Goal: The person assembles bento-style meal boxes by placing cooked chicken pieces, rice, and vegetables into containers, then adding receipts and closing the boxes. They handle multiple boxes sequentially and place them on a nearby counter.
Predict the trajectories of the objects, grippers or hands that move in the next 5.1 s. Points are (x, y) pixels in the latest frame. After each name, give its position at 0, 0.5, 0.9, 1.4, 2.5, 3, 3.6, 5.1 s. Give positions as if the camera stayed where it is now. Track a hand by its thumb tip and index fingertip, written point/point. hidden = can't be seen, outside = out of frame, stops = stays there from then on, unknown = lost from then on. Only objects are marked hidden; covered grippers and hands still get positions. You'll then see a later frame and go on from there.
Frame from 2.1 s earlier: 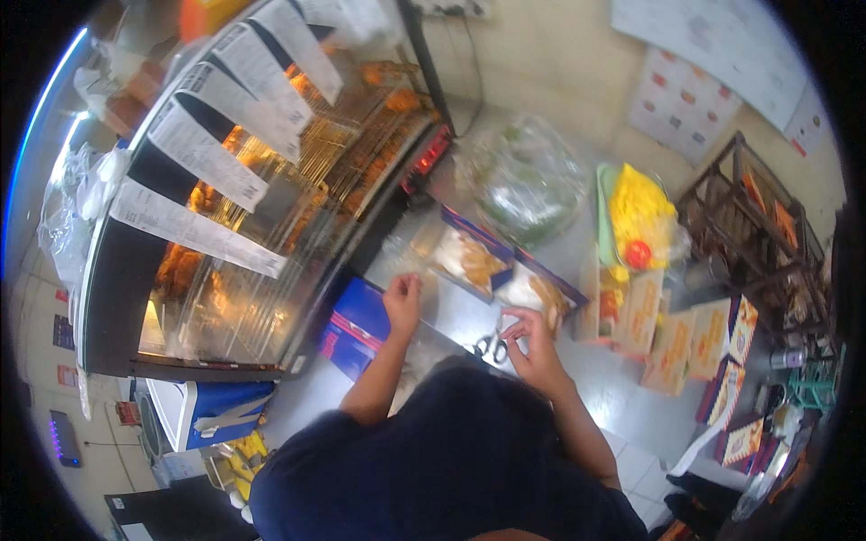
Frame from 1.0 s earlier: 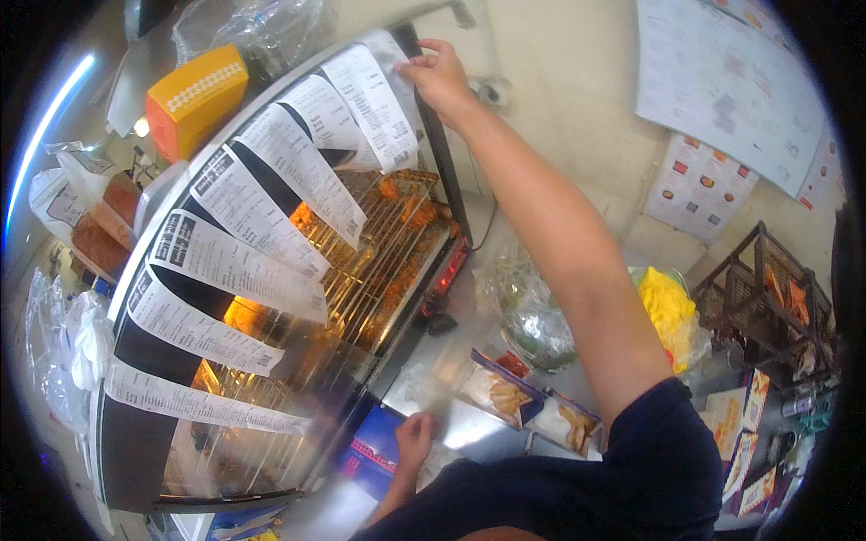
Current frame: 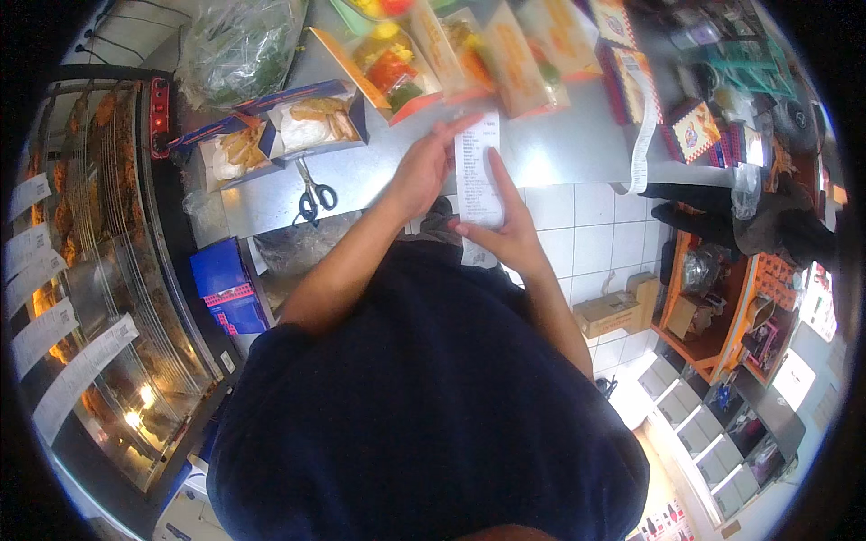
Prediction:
long white paper receipt: (478, 176) (451, 144) (371, 146) (313, 144) (184, 71) (172, 67) (177, 88) (298, 4)
red measuring scoop: (394, 4) (394, 4) (394, 4) (394, 4) (419, 10) outside outside (389, 5)
left hand: (440, 121)/(477, 119) (368, 85)/(419, 37) (248, 114)/(313, 31) (272, 114)/(314, 56) (163, 81)/(202, 24) (147, 88)/(190, 27) (142, 113)/(173, 60) outside
right hand: (464, 226)/(490, 153) (465, 212)/(490, 140) (440, 214)/(432, 215) (388, 212)/(379, 208) (425, 11)/outside outside outside (410, 8)/(416, 11)

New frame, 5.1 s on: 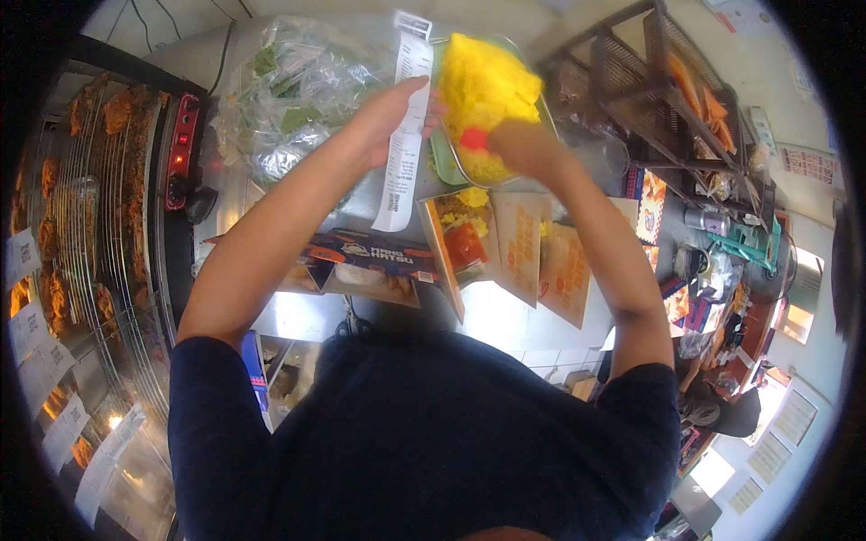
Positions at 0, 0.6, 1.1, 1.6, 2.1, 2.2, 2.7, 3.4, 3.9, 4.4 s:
long white paper receipt: (406, 128) (434, 143) (441, 154) (446, 152) (361, 166) (248, 259) (337, 309) (346, 300) (348, 191) (408, 169)
red measuring scoop: (475, 138) (494, 144) (480, 121) (484, 151) (517, 138) (516, 162) (401, 315) (410, 294) (513, 100) (470, 122)
left hand: (426, 80)/(439, 99) (444, 129)/(446, 135) (454, 133)/(460, 139) (460, 127)/(463, 135) (343, 87)/(396, 75) (212, 214)/(283, 163) (353, 332)/(353, 316) (349, 324)/(353, 308) (348, 131)/(381, 119) (423, 120)/(434, 126)
right hand: (493, 151)/(494, 151) (499, 162)/(500, 163) (492, 149)/(493, 149) (510, 155)/(508, 162) (546, 151)/(534, 158) (553, 178)/(537, 183) (429, 319)/(417, 322) (432, 310)/(428, 308) (533, 133)/(533, 129) (491, 150)/(492, 150)

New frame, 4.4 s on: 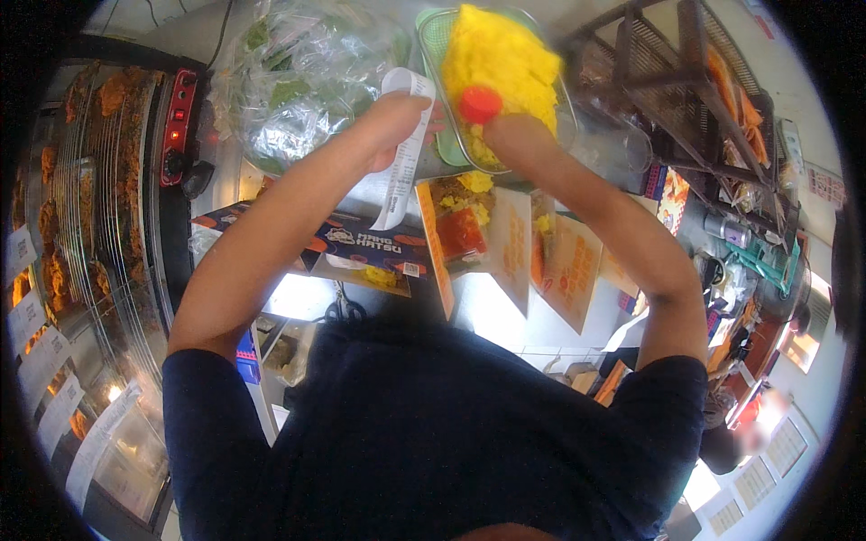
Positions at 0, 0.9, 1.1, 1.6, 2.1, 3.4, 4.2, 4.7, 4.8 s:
long white paper receipt: (407, 151) (437, 102) (446, 101) (177, 295) (243, 252) (220, 314) (215, 337) (201, 338) (203, 343)
red measuring scoop: (479, 104) (490, 144) (498, 136) (503, 131) (291, 249) hidden hidden (502, 132) (502, 132)
small green vegetable packet: hidden hidden hidden hidden hidden hidden (272, 3) (307, 13) (307, 59)
left hand: (426, 99)/(439, 107) (465, 122)/(463, 123) (468, 117)/(464, 118) (148, 281)/(160, 246) (266, 244)/(245, 232) (172, 301)/(195, 264) (178, 329)/(205, 296) (145, 336)/(164, 278) (149, 341)/(169, 289)
right hand: (502, 136)/(503, 135) (511, 156)/(509, 157) (524, 141)/(519, 149) (548, 162)/(529, 167) (309, 278)/(307, 273) (306, 81)/(311, 60) (256, 29)/(265, 13) (302, 47)/(306, 23) (283, 93)/(282, 52)

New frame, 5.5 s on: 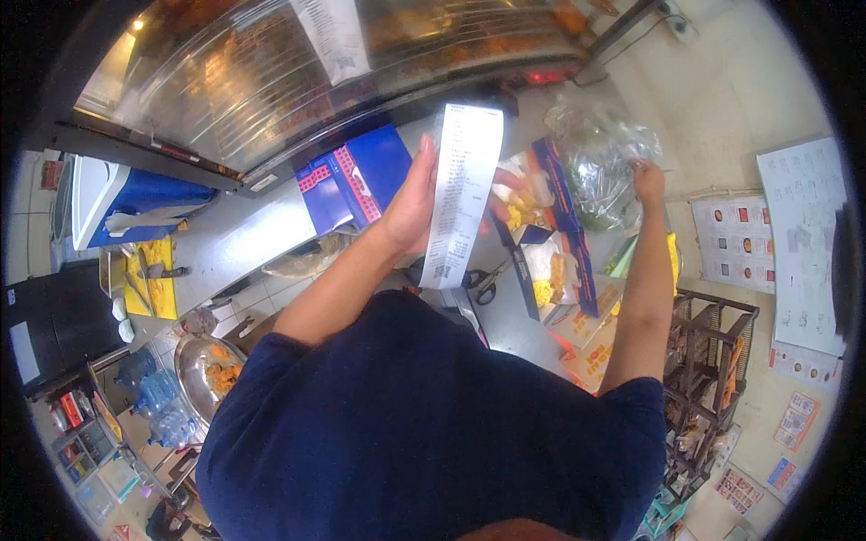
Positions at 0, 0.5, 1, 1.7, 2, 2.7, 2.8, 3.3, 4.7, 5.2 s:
long white paper receipt: (461, 192) (485, 195) (480, 184) (488, 173) (522, 188) (571, 332) (574, 356) (581, 382) (589, 378) (577, 383)
small green vegetable packet: (641, 165) (704, 191) (539, 286) (535, 199) stops
small green vegetable packet: hidden (688, 189) (520, 287) (555, 254) stops
left hand: (422, 131)/(504, 146) (452, 115)/(527, 140) (449, 109)/(525, 135) (464, 102)/(527, 133) (511, 115)/(560, 132) (604, 309)/(617, 276) (610, 348)/(622, 300) (623, 382)/(631, 331) (654, 375)/(640, 322) (633, 377)/(624, 330)
right hand: (633, 163)/(638, 160) (697, 182)/(698, 185) (546, 284)/(548, 280) (523, 255)/(517, 247) (528, 331)/(519, 330) (687, 455)/(687, 455) (706, 449)/(706, 451) (710, 430)/(711, 430) (675, 451)/(675, 453) (679, 444)/(676, 447)

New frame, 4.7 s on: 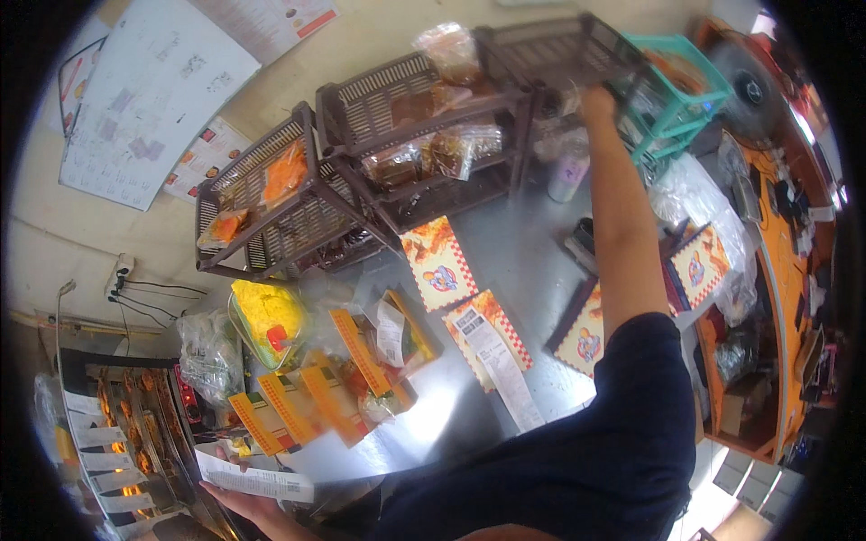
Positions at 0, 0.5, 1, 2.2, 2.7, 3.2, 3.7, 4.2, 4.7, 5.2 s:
long white paper receipt: (253, 480) (261, 485) (265, 488) (216, 516) (252, 490) (263, 479) (256, 476) (253, 473) (239, 476) (248, 431)
blue meal box with rice and chicken: (233, 437) (233, 437) (233, 437) (233, 437) (233, 437) (233, 437) (250, 423) (224, 451) (267, 425) (248, 428)
brown sauce packet: hidden (584, 101) (589, 100) (266, 440) (266, 440) (266, 440) (266, 440) (266, 440) hidden hidden
brown sauce packet: hidden (587, 103) (595, 100) (379, 421) (316, 405) (288, 406) (263, 407) (233, 433) (291, 402) hidden
left hand: (198, 477)/(208, 449) (210, 484)/(216, 459) (216, 487)/(224, 464) (212, 515)/(211, 491) (239, 473)/(255, 468) (223, 423)/(221, 423) (235, 411)/(240, 413) (214, 447)/(222, 446) (251, 411)/(258, 411) (239, 428)/(243, 419)
right hand: (576, 96)/(582, 92) (561, 92)/(572, 92) (584, 95)/(603, 97) (295, 444)/(299, 444) (252, 490)/(237, 458) (265, 484)/(240, 435) (267, 497)/(232, 432) (272, 492)/(244, 465) (247, 476)/(233, 475) (260, 442)/(253, 423)

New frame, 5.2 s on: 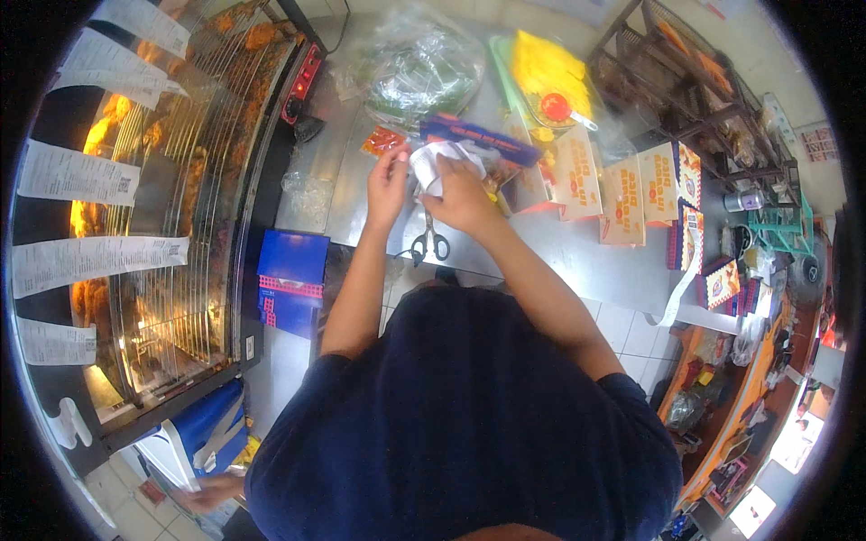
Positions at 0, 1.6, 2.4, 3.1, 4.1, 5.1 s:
blue meal box with rice and chicken: (467, 160) (460, 176) stops
left hand: (408, 157)/(412, 152) (427, 199)/(407, 179) (360, 390)/(368, 385) (401, 414)/(408, 412) (353, 372)/(360, 374) (352, 349)/(361, 353)
right hand: (428, 191)/(440, 162) (497, 269)/(497, 268) (406, 313)/(376, 289) (263, 344)/(237, 326) unknown

